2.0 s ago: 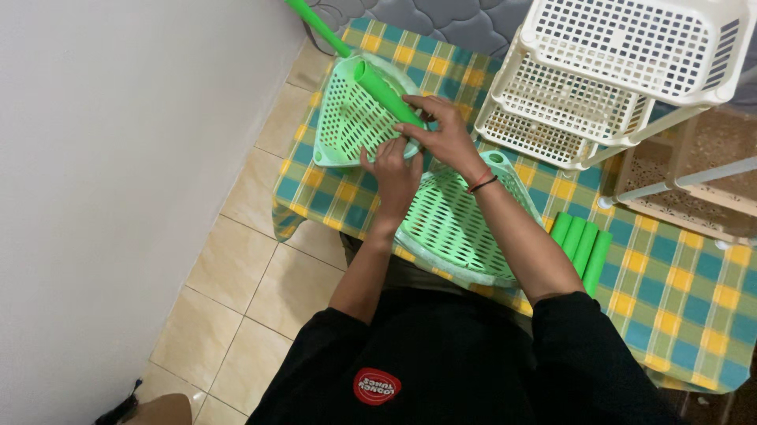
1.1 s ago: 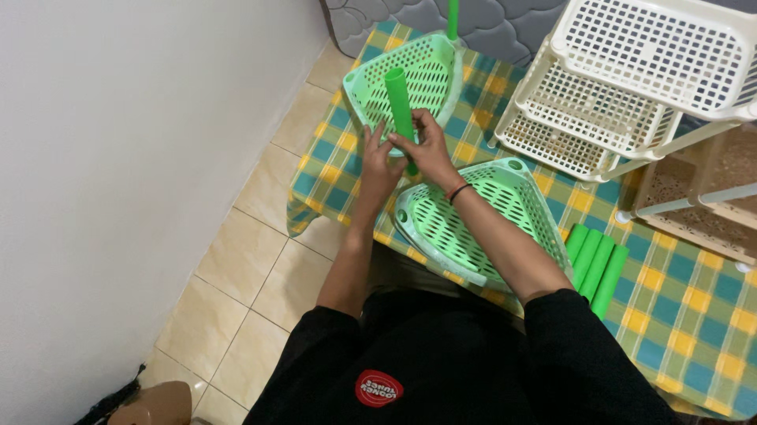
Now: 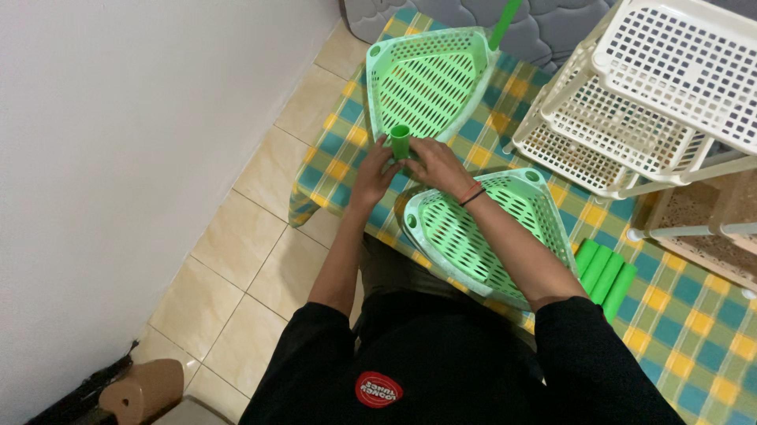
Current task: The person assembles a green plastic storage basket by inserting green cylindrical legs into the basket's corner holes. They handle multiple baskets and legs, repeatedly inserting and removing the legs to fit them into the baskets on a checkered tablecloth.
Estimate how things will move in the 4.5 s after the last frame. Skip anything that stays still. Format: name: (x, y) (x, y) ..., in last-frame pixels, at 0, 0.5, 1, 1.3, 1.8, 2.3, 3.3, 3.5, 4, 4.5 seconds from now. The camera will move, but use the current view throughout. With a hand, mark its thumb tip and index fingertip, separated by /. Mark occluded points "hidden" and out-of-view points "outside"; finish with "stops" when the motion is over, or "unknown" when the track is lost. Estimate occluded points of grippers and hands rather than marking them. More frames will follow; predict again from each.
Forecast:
green plastic tube leg: (400, 143) (402, 138) (473, 145) (498, 181) (521, 192) (530, 205) (537, 216) (554, 222) stops
left hand: (402, 164)/(399, 150) (401, 162)/(397, 145) (440, 193)/(446, 175) (469, 236)/(476, 211) (455, 211)/(457, 199) (475, 197)/(473, 171) (533, 226)/(541, 197) (541, 231)/(554, 206) (529, 234)/(539, 207) (515, 230)/(517, 195)
right hand: (404, 163)/(402, 146) (403, 161)/(404, 142) (487, 141)/(496, 112) (515, 165)/(536, 126) (570, 196)/(586, 176) (575, 234)/(584, 229) (547, 236)/(569, 209) (544, 246)/(579, 217) (578, 245)/(600, 224) (606, 252)/(617, 232)

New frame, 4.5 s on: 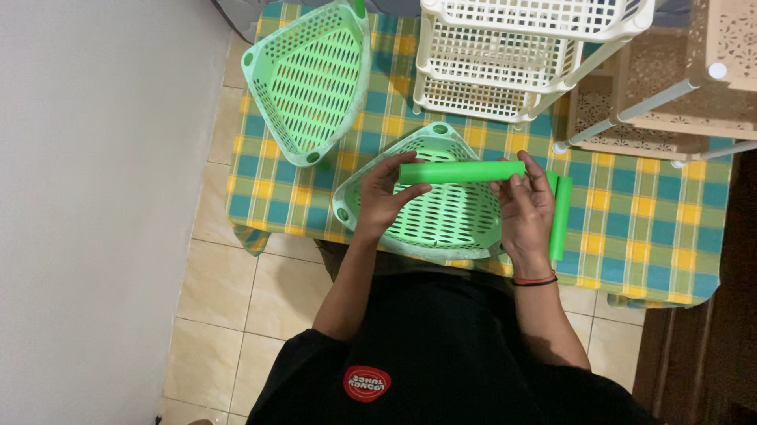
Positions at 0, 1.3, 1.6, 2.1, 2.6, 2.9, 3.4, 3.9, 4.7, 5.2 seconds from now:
green plastic tube leg: (461, 172) (501, 186) (548, 200) (590, 210) (588, 208) (584, 207) (583, 203) (582, 194) (585, 197) (574, 188)
left hand: (428, 189)/(416, 154) (471, 224)/(499, 195) (515, 245)/(543, 207) (573, 259)/(580, 215) (567, 254)/(578, 215) (555, 269)/(568, 225) (537, 262)/(553, 222) (536, 254)/(552, 213) (528, 241)/(557, 207) (547, 265)/(572, 221)
right hand: (516, 178)/(522, 154) (512, 187)/(502, 174) (554, 206)/(568, 180) (595, 214)/(613, 197) (582, 222)/(606, 203) (566, 226)/(589, 208) (559, 228)/(576, 208) (558, 219)/(578, 199) (562, 241)/(571, 217) (577, 242)/(586, 209)

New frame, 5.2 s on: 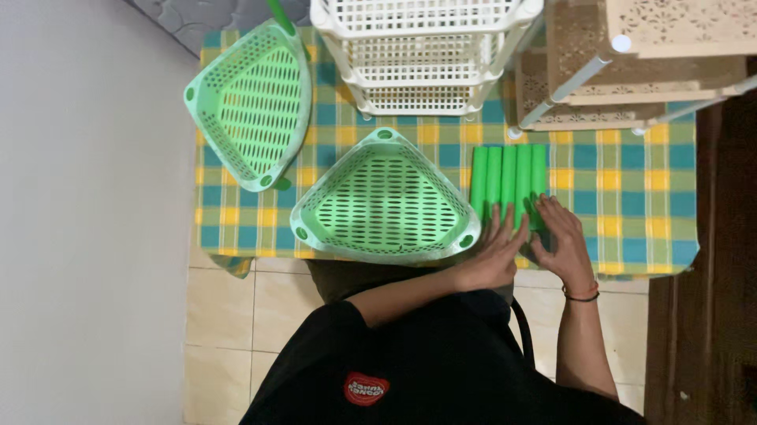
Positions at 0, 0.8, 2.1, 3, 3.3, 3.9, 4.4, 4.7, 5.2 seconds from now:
light green triangular basket: (253, 105) (250, 112) (238, 135) (248, 128) (249, 128) (247, 131) (256, 135) stops
green plastic tube leg: (282, 17) (282, 17) (330, 81) (325, 80) (326, 77) (305, 67) (325, 148) (355, 168) (389, 174)
left hand: (512, 261)/(526, 215) (285, 160)/(284, 148) (317, 141)/(304, 119) (319, 131)/(316, 111) (321, 130)/(317, 106) (323, 135)/(310, 103) (293, 157)/(278, 135) (315, 181)/(294, 160) (360, 189)/(323, 159)
right hand: (535, 235)/(537, 202) (369, 185)/(355, 169) (311, 114)/(314, 80) (302, 108)/(307, 84) (305, 106)/(312, 82) (287, 105)/(295, 75) (320, 182)/(316, 154) (378, 184)/(382, 158) (410, 193)/(419, 171)

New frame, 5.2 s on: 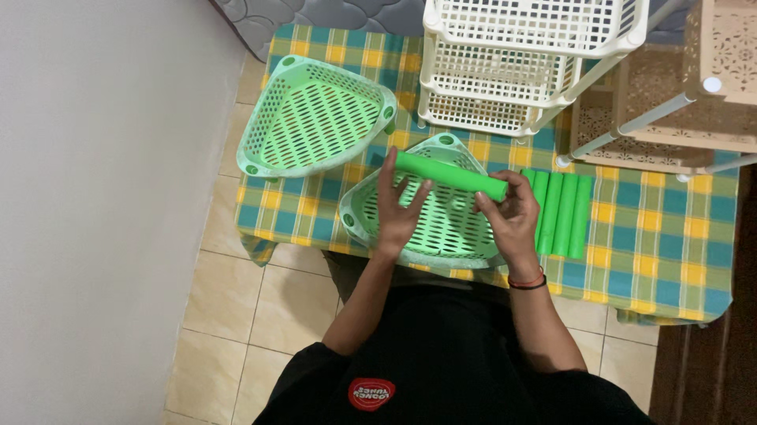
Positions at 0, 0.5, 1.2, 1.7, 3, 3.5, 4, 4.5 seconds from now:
green plastic tube leg: (451, 176) (458, 192) (450, 182) (473, 201) (532, 209) (620, 214) (610, 215) (605, 217)
left hand: (428, 183)/(397, 149) (456, 208)/(462, 175) (423, 189)/(402, 157) (454, 212)/(459, 183) (506, 200)/(508, 167) (615, 266)/(601, 229) (609, 272)/(594, 231) (606, 311)/(610, 259)
right hand: (479, 195)/(492, 175) (458, 207)/(472, 177) (479, 205)/(499, 180) (463, 217)/(490, 189) (525, 236)/(545, 207) (599, 245)/(627, 227) (591, 238)/(615, 223) (596, 235)/(613, 223)

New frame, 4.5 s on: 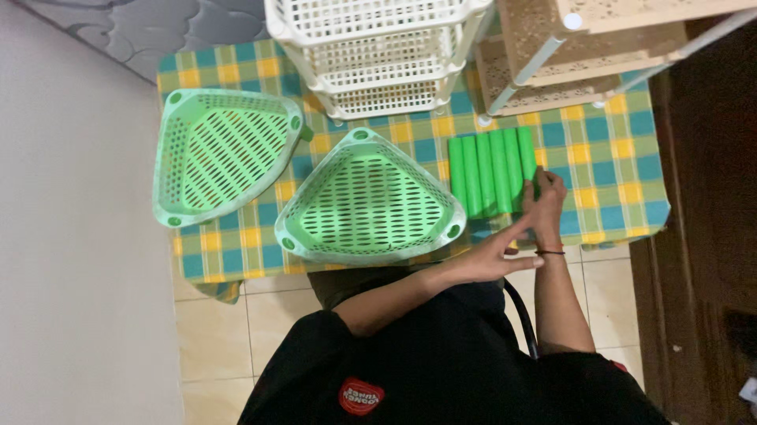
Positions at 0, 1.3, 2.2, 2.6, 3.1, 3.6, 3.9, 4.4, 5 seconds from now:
light green triangular basket: (224, 153) (197, 161) (193, 180) (186, 170) (194, 178) (303, 178) (342, 187) (337, 219) (329, 162)
green plastic tube leg: (529, 165) (506, 173) stops
left hand: (542, 263)/(536, 209) (260, 153)/(244, 133) (195, 181)/(182, 167) (204, 204)/(176, 193) (302, 242)/(286, 232) (192, 263)/(143, 245) (242, 255)/(211, 230) (232, 241)/(192, 214) (318, 239)/(259, 219)
right hand: (528, 184)/(540, 167) (374, 197)/(370, 178) (263, 212)/(252, 154) (259, 228)/(243, 153) (298, 193)/(287, 162) (413, 178)/(392, 144) (454, 198)/(439, 162) (416, 226)/(413, 158) (405, 203)/(401, 157)

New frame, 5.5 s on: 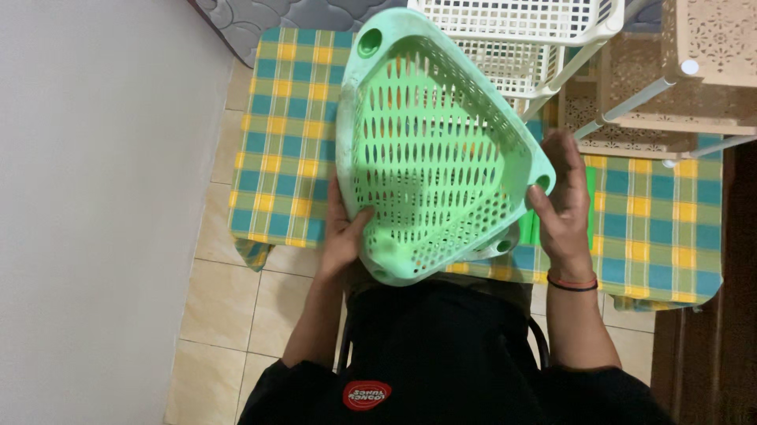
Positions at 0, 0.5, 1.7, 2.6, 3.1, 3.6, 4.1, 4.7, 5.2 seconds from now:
light green triangular basket: (432, 151) (458, 173) (444, 187) (457, 169) (461, 163) (449, 181) (464, 166) (475, 165) (486, 164)
left hand: (370, 212)/(341, 165) (372, 199)/(361, 138) (374, 226)/(320, 168) (364, 185)/(312, 132) (352, 170)/(312, 109) (362, 203)/(321, 131) (399, 211)/(340, 144) (421, 256)/(356, 154) (399, 205)/(331, 115)
right hand: (528, 188)/(564, 135) (528, 204)/(537, 147) (563, 227)/(616, 150) (592, 188)/(563, 172) (614, 179)/(572, 161) (597, 152)/(557, 126) (502, 231)/(590, 143) (514, 206)/(567, 161) (538, 189)/(588, 141)

